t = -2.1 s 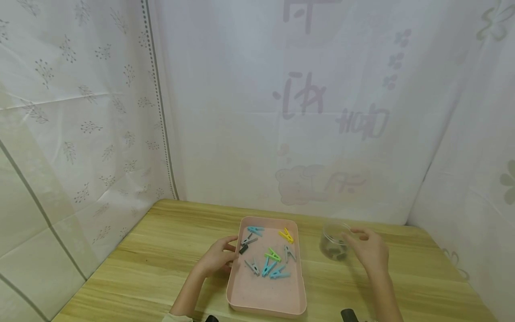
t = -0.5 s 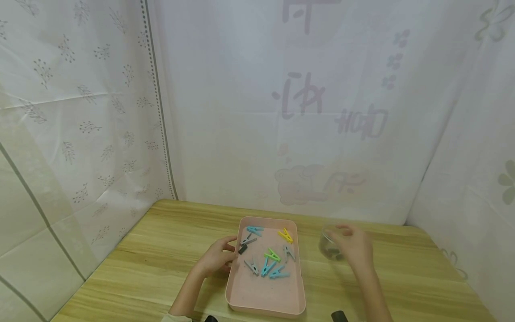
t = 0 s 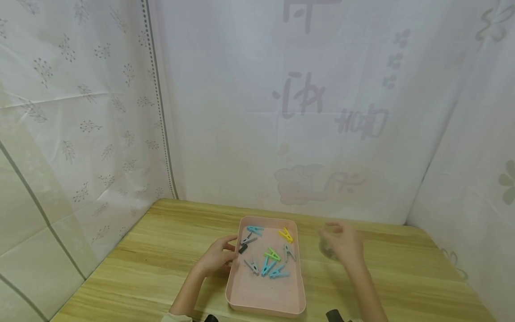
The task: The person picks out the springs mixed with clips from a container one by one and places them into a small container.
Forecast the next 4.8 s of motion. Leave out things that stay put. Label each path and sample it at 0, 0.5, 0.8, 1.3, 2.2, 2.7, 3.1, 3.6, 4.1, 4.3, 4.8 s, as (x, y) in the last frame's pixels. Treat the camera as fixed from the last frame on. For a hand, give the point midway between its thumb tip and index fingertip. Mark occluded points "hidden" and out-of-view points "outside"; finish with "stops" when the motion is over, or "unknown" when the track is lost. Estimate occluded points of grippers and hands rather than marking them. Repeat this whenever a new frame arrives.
right hand: (332, 227) (318, 228) (312, 227) (300, 228) (284, 228) (279, 230) (275, 233) (267, 237) (261, 242) (259, 245) (255, 248)

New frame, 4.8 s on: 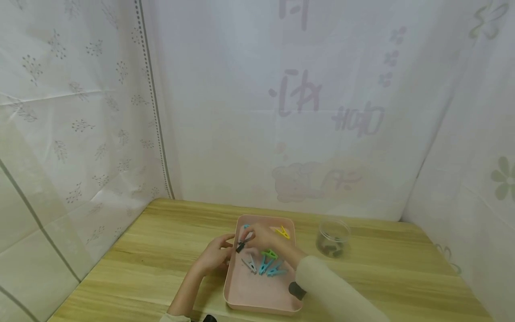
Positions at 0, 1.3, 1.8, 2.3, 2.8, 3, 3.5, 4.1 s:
small black binder clip: (240, 248) (241, 248) (241, 247) (242, 244) (242, 241) (242, 241) (243, 240) (246, 236)
right hand: (253, 246) (253, 251) (253, 251) (256, 246) (256, 244) (257, 243) (259, 241) (260, 239)

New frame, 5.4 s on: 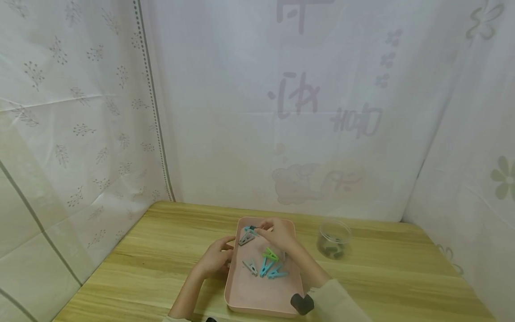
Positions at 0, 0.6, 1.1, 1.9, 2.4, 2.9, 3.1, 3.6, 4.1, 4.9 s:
small black binder clip: (253, 227) (259, 225) (267, 223) (280, 224) (286, 226) (293, 227) (295, 228) (300, 226) (307, 224) (320, 222)
right hand: (266, 232) (272, 229) (278, 227) (293, 229) (300, 230) (306, 232) (308, 232) (314, 232) (321, 229) (334, 227)

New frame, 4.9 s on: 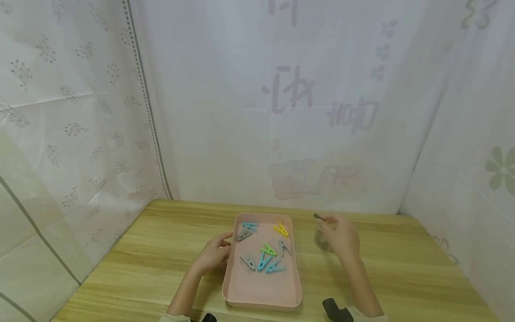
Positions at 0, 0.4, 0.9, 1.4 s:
small black binder clip: (317, 216) (322, 216) (326, 217) (330, 219)
right hand: (331, 221) (335, 221) (338, 222) (343, 223)

